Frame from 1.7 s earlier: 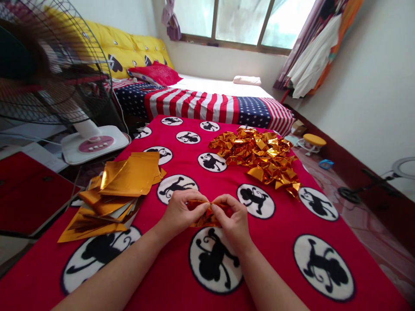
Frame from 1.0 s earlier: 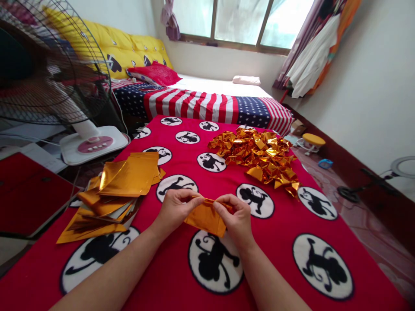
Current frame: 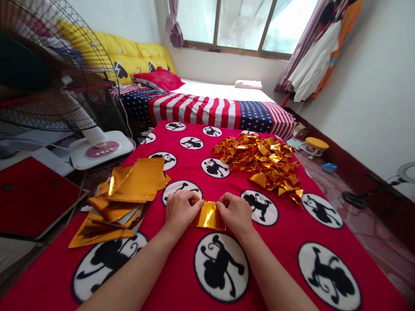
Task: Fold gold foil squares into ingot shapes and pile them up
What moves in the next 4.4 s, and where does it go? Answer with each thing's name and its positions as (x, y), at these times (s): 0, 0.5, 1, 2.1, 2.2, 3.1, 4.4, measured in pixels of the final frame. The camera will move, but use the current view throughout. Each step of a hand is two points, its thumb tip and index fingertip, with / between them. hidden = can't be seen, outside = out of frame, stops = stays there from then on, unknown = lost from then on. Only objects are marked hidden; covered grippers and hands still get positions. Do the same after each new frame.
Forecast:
left hand: (202, 200)/(199, 203) (200, 201)/(203, 203) (198, 201)/(201, 204) (234, 230)/(234, 204) (242, 237)/(234, 203) (203, 223)/(207, 203) (202, 223)/(208, 203)
right hand: (221, 202)/(221, 206) (223, 201)/(224, 203) (169, 235)/(194, 199) (208, 231)/(210, 208) (211, 230)/(208, 210) (204, 228)/(213, 199) (193, 235)/(204, 201)

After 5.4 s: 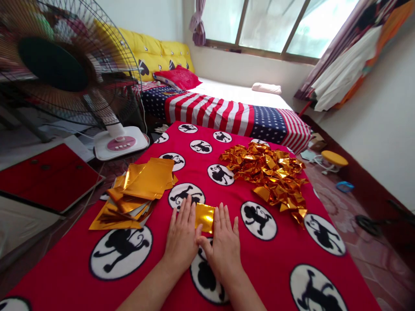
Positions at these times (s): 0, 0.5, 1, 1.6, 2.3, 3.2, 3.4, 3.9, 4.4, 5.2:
gold foil sheet: (204, 218) (206, 219) (209, 222) (209, 219) (226, 194) (214, 208) (213, 213) (212, 212) (214, 214) (213, 211)
left hand: (197, 223)/(197, 202) (194, 216)/(196, 200) (193, 214)/(193, 202) (193, 211)/(193, 209) (201, 189)/(204, 186) (207, 201)/(209, 193) (207, 207)/(210, 196) (210, 204)/(206, 189) (207, 201)/(199, 181) (196, 214)/(211, 207)
right hand: (201, 232)/(217, 209) (207, 229)/(218, 208) (224, 219)/(235, 205) (238, 219)/(238, 208) (233, 209)/(231, 207) (231, 210)/(235, 198) (232, 208)/(235, 199) (228, 211)/(229, 211) (231, 207)/(235, 207) (230, 212)/(223, 205)

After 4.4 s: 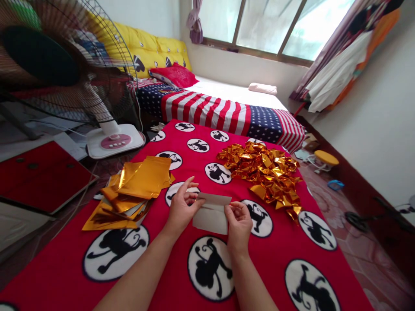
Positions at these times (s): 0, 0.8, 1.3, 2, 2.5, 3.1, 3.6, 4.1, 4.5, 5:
gold foil sheet: (211, 213) (210, 209) (210, 202) (210, 201) (210, 202) (208, 203) (210, 203) (209, 198) stops
left hand: (204, 200)/(196, 180) (193, 213)/(208, 206) (201, 209)/(207, 207) (200, 204)/(199, 206) (198, 205)/(197, 203) (198, 204)/(198, 188) (204, 204)/(201, 190) (206, 197)/(205, 198) stops
right hand: (228, 205)/(232, 205) (227, 210)/(220, 204) (226, 225)/(217, 208) (221, 209)/(219, 209) (220, 209)/(222, 211) (220, 208)/(220, 209) (220, 203)/(221, 199) (219, 205)/(221, 203) (220, 203)/(220, 210) (219, 204)/(220, 211)

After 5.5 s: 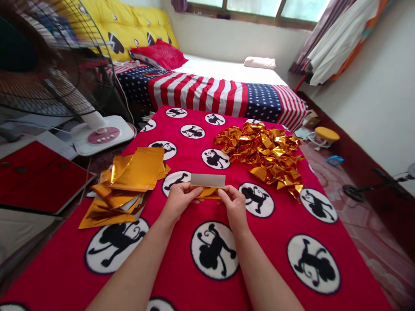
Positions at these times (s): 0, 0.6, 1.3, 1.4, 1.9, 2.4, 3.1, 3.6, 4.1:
left hand: (204, 189)/(204, 187) (203, 186)/(203, 185) (201, 185)/(203, 185) (201, 185)/(203, 185) (200, 183)/(202, 186) (198, 184)/(197, 186) (195, 187)/(191, 186) (201, 192)/(202, 190) (197, 189)/(200, 192)
right hand: (219, 190)/(218, 194) (220, 190)/(220, 197) (219, 189)/(220, 198) (219, 190)/(221, 199) (219, 190)/(221, 200) (219, 190)/(222, 202) (215, 195)/(219, 194) (217, 195)/(216, 197) (167, 208)/(193, 181)

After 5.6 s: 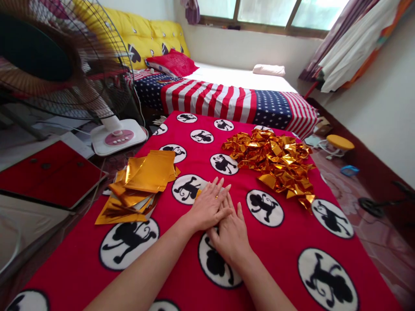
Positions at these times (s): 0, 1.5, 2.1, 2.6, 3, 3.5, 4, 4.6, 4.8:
gold foil sheet: (207, 195) (208, 194) (212, 195) (213, 195) (214, 194) (221, 192) (215, 197) (216, 198) (215, 193)
left hand: (232, 211)/(232, 187) (241, 214)/(241, 192) (197, 183)/(198, 175) (206, 200)/(203, 174) (206, 198)/(206, 173) (210, 204)/(209, 174) (210, 199)/(208, 175) (214, 196)/(210, 175) (213, 192)/(205, 172)
right hand: (209, 221)/(217, 195) (211, 224)/(216, 201) (220, 214)/(232, 192) (223, 201)/(234, 181) (222, 201)/(236, 180) (233, 196)/(230, 196) (225, 200)/(225, 202) (223, 201)/(223, 191) (223, 201)/(228, 185)

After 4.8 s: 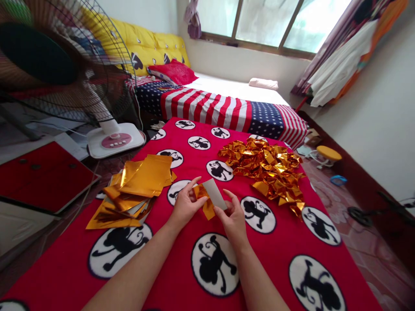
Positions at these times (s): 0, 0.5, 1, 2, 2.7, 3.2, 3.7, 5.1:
gold foil sheet: (209, 199) (201, 197) stops
left hand: (208, 197)/(200, 177) (194, 192)/(193, 183) (197, 202)/(202, 203) (201, 209)/(205, 209) (201, 206)/(205, 205) (204, 205)/(202, 203) stops
right hand: (217, 207)/(223, 191) (221, 209)/(215, 200) (214, 213)/(207, 207) stops

